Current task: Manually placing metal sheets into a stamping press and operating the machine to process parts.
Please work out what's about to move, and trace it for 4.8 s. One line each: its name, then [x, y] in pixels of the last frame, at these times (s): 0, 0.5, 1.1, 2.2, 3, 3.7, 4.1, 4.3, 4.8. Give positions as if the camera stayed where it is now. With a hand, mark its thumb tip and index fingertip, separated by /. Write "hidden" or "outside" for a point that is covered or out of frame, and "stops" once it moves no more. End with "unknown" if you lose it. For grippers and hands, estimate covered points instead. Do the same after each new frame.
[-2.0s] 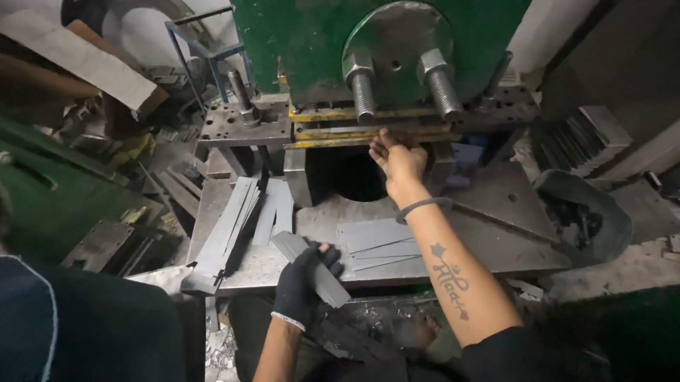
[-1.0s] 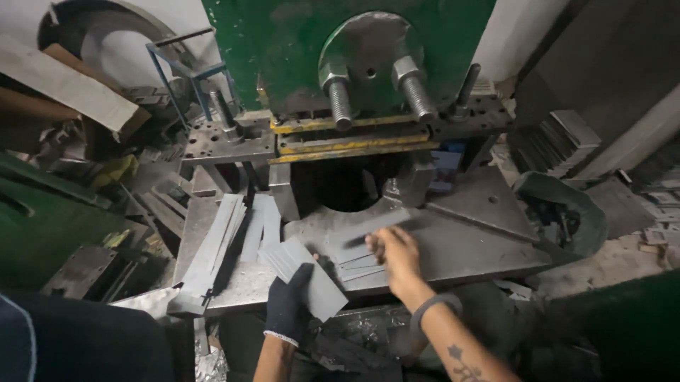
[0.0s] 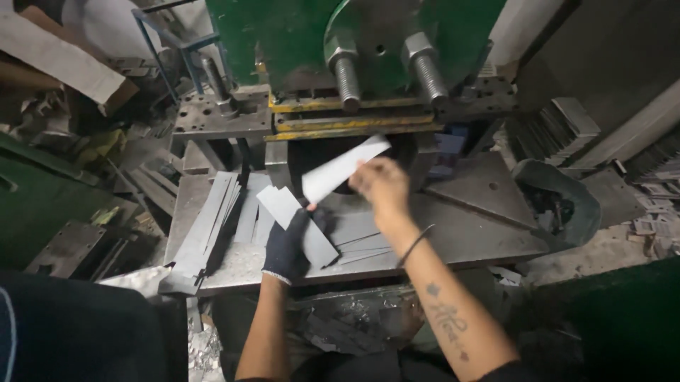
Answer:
grey metal strip: [345, 169] [343, 120] [348, 118] [368, 175] [360, 223] stops
grey metal strip: hidden hidden hidden hidden [351, 164] [344, 118] stops
left hand: [315, 203]/[308, 200] [312, 209]/[310, 204] [315, 221]/[309, 205] [294, 220]/[291, 211] [296, 214]/[299, 213] [294, 212]/[299, 211] [298, 213]/[302, 207] [302, 216]/[297, 204] [300, 213]/[292, 203]
right hand: [360, 167]/[365, 163] [370, 130]/[381, 126] [375, 123]/[379, 122] [380, 179]/[382, 184] [368, 164]/[374, 166] [374, 121]/[376, 123] [371, 119]/[374, 127] [371, 119]/[374, 127] [372, 121]/[378, 122]

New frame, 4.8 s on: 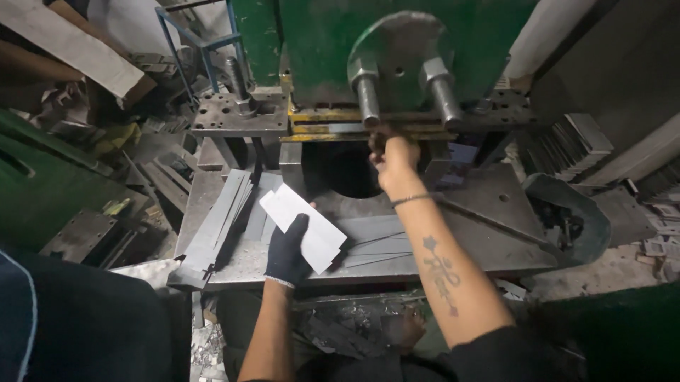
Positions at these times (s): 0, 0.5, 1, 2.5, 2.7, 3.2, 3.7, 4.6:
grey metal strip: [359, 128] [379, 226] [384, 222] [384, 222] [384, 222] [384, 222] hidden hidden
grey metal strip: hidden [317, 218] [337, 218] [360, 125] [363, 124] [373, 173] [384, 223] [373, 228]
left hand: [309, 217]/[300, 207] [313, 219]/[299, 213] [317, 221]/[308, 214] [304, 210]/[304, 207] [298, 208]/[304, 207] [315, 221]/[311, 203] [304, 218]/[297, 213] [304, 215]/[306, 209]
right hand: [384, 131]/[389, 132] [386, 235]/[387, 243] [338, 224]/[341, 220] [378, 127]/[379, 133] [378, 127]/[379, 133] [384, 129]/[388, 129] [389, 232]/[390, 234] [378, 137]/[382, 135]

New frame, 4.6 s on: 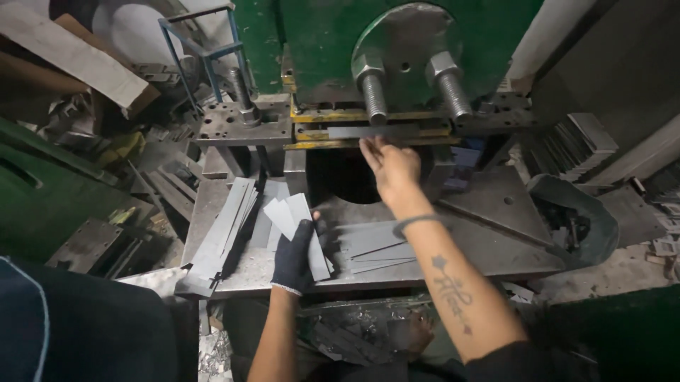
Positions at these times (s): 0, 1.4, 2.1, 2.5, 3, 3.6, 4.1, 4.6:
grey metal strip: [370, 132] hidden [383, 232] stops
grey metal strip: hidden hidden [315, 233] [326, 238] [371, 141] [365, 128] [363, 128] [368, 164]
right hand: [380, 143]/[385, 140] [385, 133]/[391, 133] [387, 244]/[387, 247] [330, 237]/[335, 234] [375, 150]/[384, 153] [384, 137]/[388, 131] [384, 135]/[391, 139] [394, 134]/[397, 134]

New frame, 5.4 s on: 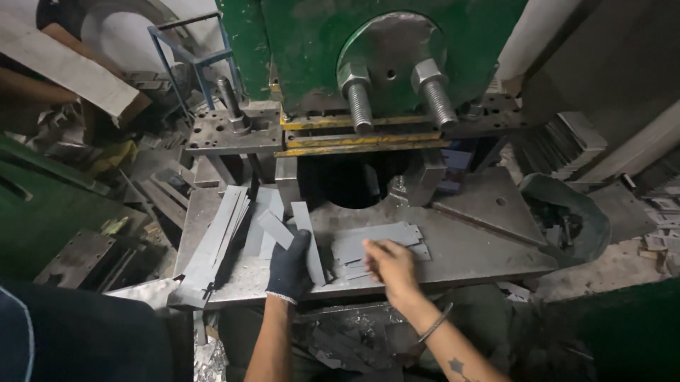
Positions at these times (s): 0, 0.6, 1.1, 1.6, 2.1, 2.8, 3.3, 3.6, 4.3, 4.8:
bunch of grey metal strips: [279, 232] [295, 247] [297, 246] [302, 247] [303, 236] [299, 236] [300, 240] [290, 236] [292, 242] [292, 243]
grey metal strip: [308, 243] [354, 170] [349, 132] [352, 133] [353, 134] [355, 136] [372, 230] stops
grey metal strip: hidden hidden hidden hidden hidden hidden hidden [313, 241] [360, 149] [352, 135]
left hand: [307, 231]/[298, 229] [279, 221]/[297, 231] [281, 219]/[300, 230] [291, 220]/[297, 231] [307, 233]/[301, 217] [304, 232]/[298, 222] [307, 230]/[299, 232] [310, 233]/[300, 229] [293, 221]/[310, 218] [294, 222]/[311, 217]
right hand: [363, 245]/[364, 247] [359, 176]/[364, 178] [365, 140]/[369, 141] [369, 142]/[370, 144] [370, 142]/[375, 140] [366, 139]/[365, 138] [375, 248]/[374, 251] [343, 236]/[346, 236] [365, 159]/[369, 160] [368, 140]/[374, 142]

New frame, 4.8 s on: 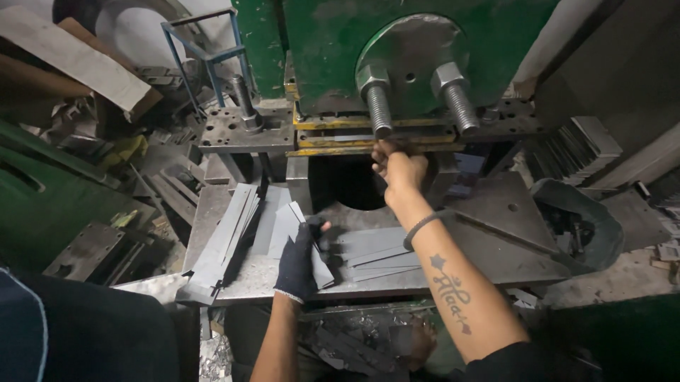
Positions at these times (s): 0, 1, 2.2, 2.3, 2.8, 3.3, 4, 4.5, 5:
grey metal strip: [367, 137] hidden [374, 242] [374, 242] [374, 242] [374, 242] [374, 242] hidden hidden
grey metal strip: hidden hidden [343, 231] [360, 197] [366, 138] [366, 137] [378, 193] [388, 238] [378, 244]
grey metal strip: hidden hidden hidden hidden hidden hidden hidden [313, 238] [328, 248]
left hand: [305, 223]/[322, 218] [313, 231]/[320, 214] [330, 231]/[316, 227] [312, 225]/[305, 226] [306, 230]/[306, 227] [309, 230]/[307, 228] [307, 224]/[311, 222] [297, 220]/[297, 222] [324, 236]/[315, 233]
right hand: [382, 142]/[388, 144] [391, 155]/[395, 147] [346, 232]/[347, 230] [366, 198]/[368, 197] [379, 145]/[378, 143] [385, 141]/[392, 144] [389, 134]/[399, 135] [388, 247]/[390, 246] [331, 257]/[332, 252]

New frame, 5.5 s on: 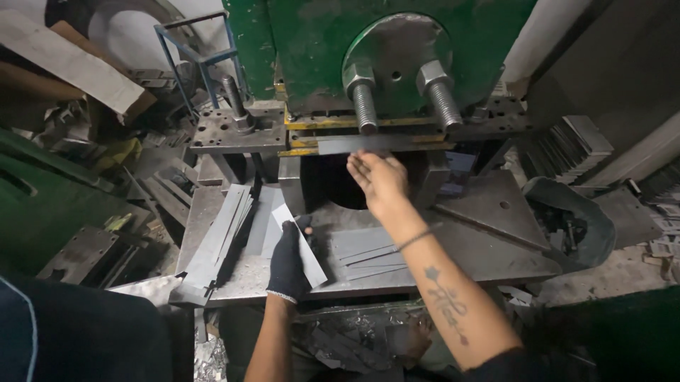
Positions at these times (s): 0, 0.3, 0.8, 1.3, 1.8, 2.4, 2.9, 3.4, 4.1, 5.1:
grey metal strip: [365, 144] [355, 137] [359, 132] [356, 134] [358, 136] [373, 158] [362, 239] stops
grey metal strip: [300, 245] [299, 246] [299, 245] [298, 247] [298, 246] [298, 244] [304, 250] [353, 190] [352, 137] hidden
left hand: [287, 220]/[307, 218] [286, 221]/[304, 219] [286, 220]/[305, 219] [284, 224]/[302, 222] [285, 221]/[304, 219] [287, 220]/[302, 219] [313, 224]/[319, 233] [282, 217]/[302, 216] [289, 217]/[306, 214] [289, 217]/[302, 214]
right hand: [362, 153]/[367, 154] [363, 141]/[362, 142] [373, 140]/[377, 143] [371, 140]/[379, 145] [372, 141]/[376, 147] [372, 168]/[375, 172] [357, 252]/[358, 254] [347, 203]/[354, 203] [367, 139]/[367, 140] [375, 141]/[379, 139]

